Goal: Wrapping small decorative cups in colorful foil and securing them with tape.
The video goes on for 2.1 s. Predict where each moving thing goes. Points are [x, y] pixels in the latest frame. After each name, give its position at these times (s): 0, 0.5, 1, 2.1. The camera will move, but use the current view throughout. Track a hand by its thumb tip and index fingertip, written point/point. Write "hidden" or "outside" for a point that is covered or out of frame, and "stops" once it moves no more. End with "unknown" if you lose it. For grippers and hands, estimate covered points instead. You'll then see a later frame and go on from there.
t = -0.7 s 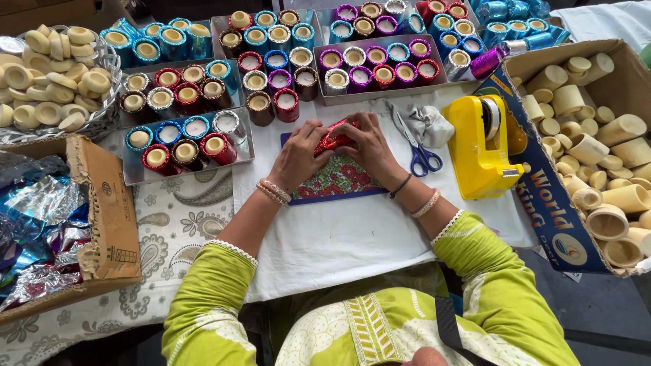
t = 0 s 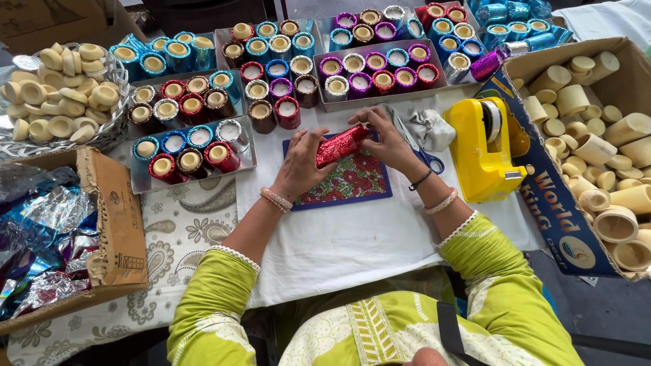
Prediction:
red foil-wrapped cup: [342, 144] [330, 138] [334, 145] [333, 151]
left hand: [335, 166]/[327, 130] [323, 153]/[309, 117] [333, 164]/[322, 126] [342, 161]/[334, 135]
right hand: [366, 142]/[352, 122] [375, 120]/[361, 111] [340, 157]/[352, 124] [347, 166]/[339, 139]

